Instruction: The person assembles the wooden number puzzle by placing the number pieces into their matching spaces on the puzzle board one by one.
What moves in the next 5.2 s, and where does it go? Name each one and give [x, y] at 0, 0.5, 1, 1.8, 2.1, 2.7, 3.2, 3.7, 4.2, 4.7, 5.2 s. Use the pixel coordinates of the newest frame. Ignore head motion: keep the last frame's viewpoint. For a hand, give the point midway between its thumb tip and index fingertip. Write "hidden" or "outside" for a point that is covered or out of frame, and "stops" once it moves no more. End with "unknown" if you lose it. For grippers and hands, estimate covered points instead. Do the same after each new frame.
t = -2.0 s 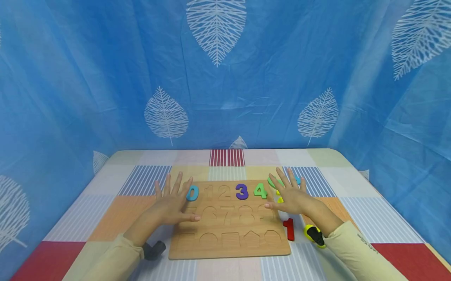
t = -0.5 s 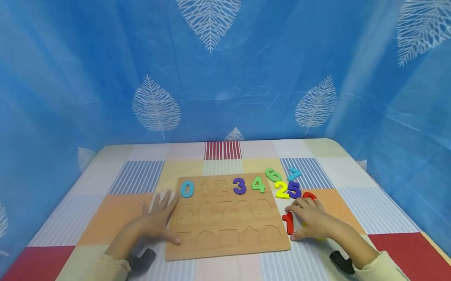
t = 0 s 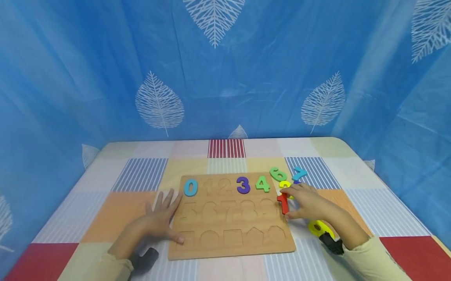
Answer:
red number 1 piece: [283, 203] [237, 182] [207, 177] [208, 186] stops
right hand: [283, 206] [238, 184] [209, 179] [208, 188] [208, 188] [209, 187] [210, 188] [236, 182] [279, 185] [286, 189] [279, 186]

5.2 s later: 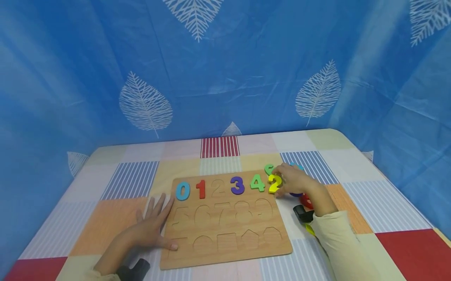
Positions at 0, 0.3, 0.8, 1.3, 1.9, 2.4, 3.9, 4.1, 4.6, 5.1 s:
yellow number 2 piece: [275, 184] [261, 180] [233, 180] [217, 179] [218, 187] stops
right hand: [275, 186] [261, 182] [233, 182] [218, 182] [217, 188] [217, 190] [279, 178] [289, 179] [293, 186] [292, 187]

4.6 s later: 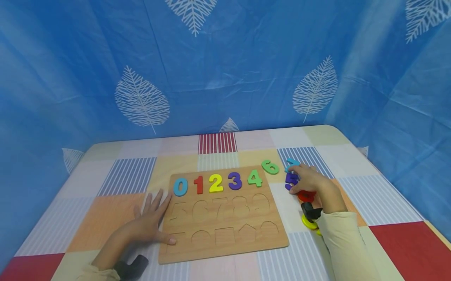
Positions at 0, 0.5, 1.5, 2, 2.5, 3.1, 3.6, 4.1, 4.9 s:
purple number 5 piece: [291, 181] [290, 181] [243, 178] [208, 188] [180, 202] [175, 210] [175, 213] stops
right hand: [290, 182] [289, 183] [243, 180] [206, 190] [179, 203] [172, 209] [172, 211] [176, 213] [237, 170]

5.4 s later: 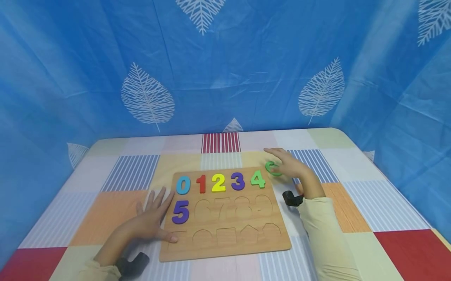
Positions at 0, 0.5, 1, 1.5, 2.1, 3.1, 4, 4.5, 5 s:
green number 6 piece: [273, 168] [273, 170] [275, 172] [275, 173] [257, 176] [203, 205] [203, 212] stops
right hand: [269, 160] [279, 167] [277, 173] [278, 175] [260, 178] [204, 208] [205, 215] [211, 210] [234, 191]

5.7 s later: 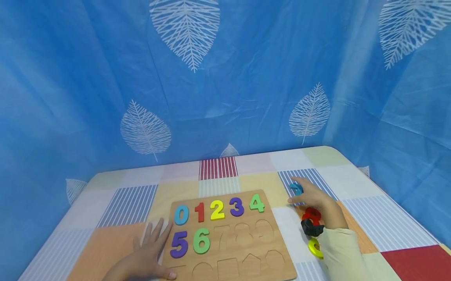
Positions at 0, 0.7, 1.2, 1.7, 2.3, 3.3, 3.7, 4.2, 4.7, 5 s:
light blue number 7 piece: [297, 189] [290, 189] [257, 198] [231, 220] [222, 231] stops
red number 8 piece: [311, 216] [311, 216] [311, 216] [311, 216] [311, 216] [311, 216] [311, 216] [311, 216] [303, 209] [290, 205]
right hand: [290, 191] [288, 192] [255, 201] [228, 223] [218, 235] [243, 219] [286, 207] [305, 207] [308, 215] [291, 209]

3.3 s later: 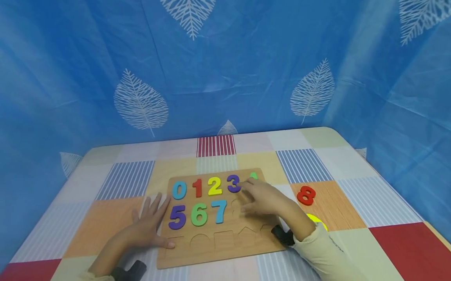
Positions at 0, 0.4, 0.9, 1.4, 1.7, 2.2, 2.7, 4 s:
red number 8 piece: [306, 195] [306, 195] [306, 195] [303, 190] [290, 185] [251, 197] [241, 205] [240, 209]
right hand: [241, 198] [284, 187] [303, 188] [305, 195] [289, 190] [251, 198] [242, 206] [248, 213]

